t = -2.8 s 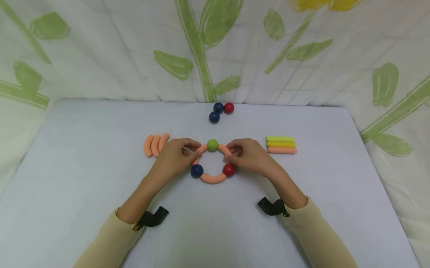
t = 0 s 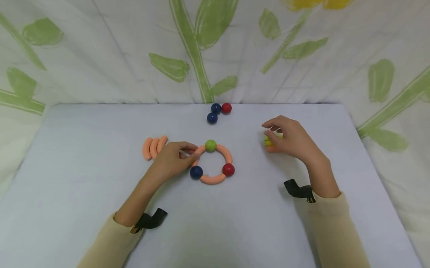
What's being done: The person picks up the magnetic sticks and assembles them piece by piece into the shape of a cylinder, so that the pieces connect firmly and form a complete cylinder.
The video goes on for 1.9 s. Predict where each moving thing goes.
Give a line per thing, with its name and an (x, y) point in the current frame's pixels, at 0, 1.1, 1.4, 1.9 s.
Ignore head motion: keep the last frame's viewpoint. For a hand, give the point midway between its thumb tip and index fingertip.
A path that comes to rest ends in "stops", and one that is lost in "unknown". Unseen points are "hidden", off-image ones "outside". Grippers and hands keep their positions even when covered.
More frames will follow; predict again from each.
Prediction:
right hand: (262, 131) (271, 135) stops

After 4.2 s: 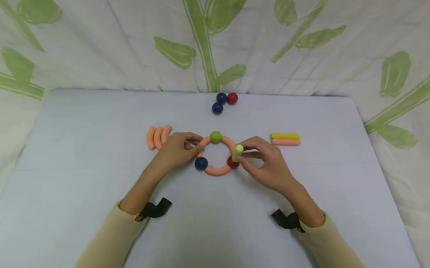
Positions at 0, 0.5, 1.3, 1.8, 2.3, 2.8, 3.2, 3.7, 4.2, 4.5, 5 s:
peach straight magnetic stick: (286, 142) (286, 142) (286, 142) (286, 142) (286, 142) (286, 142) (286, 142) (286, 142) (286, 142) (289, 147) (284, 154)

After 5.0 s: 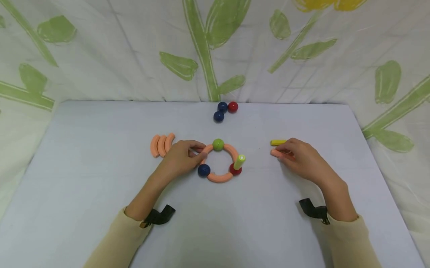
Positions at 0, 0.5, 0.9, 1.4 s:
peach straight magnetic stick: (280, 155) (273, 154) (256, 140) (231, 126)
right hand: (272, 154) (265, 154) (250, 143) (230, 127)

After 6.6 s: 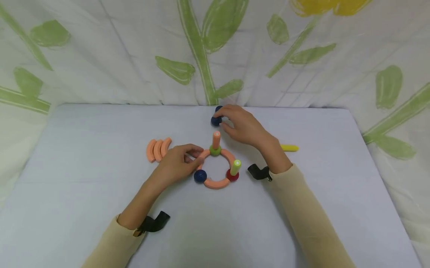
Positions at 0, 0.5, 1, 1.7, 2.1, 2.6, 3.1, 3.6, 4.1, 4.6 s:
dark blue magnetic ball: (216, 121) (217, 122) (223, 126) (225, 116) (222, 119) (219, 125) (217, 130) stops
right hand: (216, 122) (214, 126) (217, 129) (220, 120) (219, 122) (216, 130) (215, 135) stops

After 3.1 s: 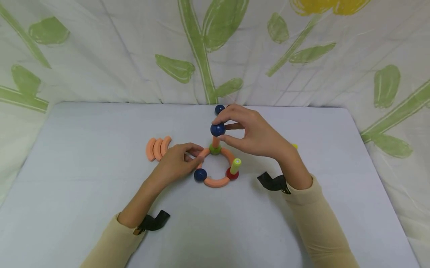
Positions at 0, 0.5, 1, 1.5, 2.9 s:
right hand: (215, 134) (214, 134) (213, 135) (213, 134) (226, 106)

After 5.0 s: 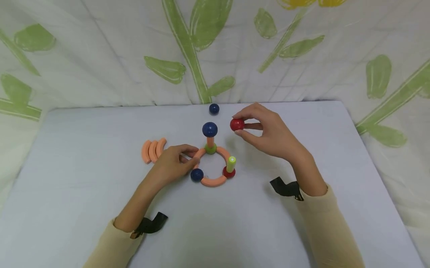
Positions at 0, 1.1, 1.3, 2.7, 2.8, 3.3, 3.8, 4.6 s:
red magnetic ball: (237, 124) (233, 157) stops
right hand: (231, 129) (229, 164) (229, 165) (228, 167) (228, 167) (229, 167) (229, 166) (233, 162)

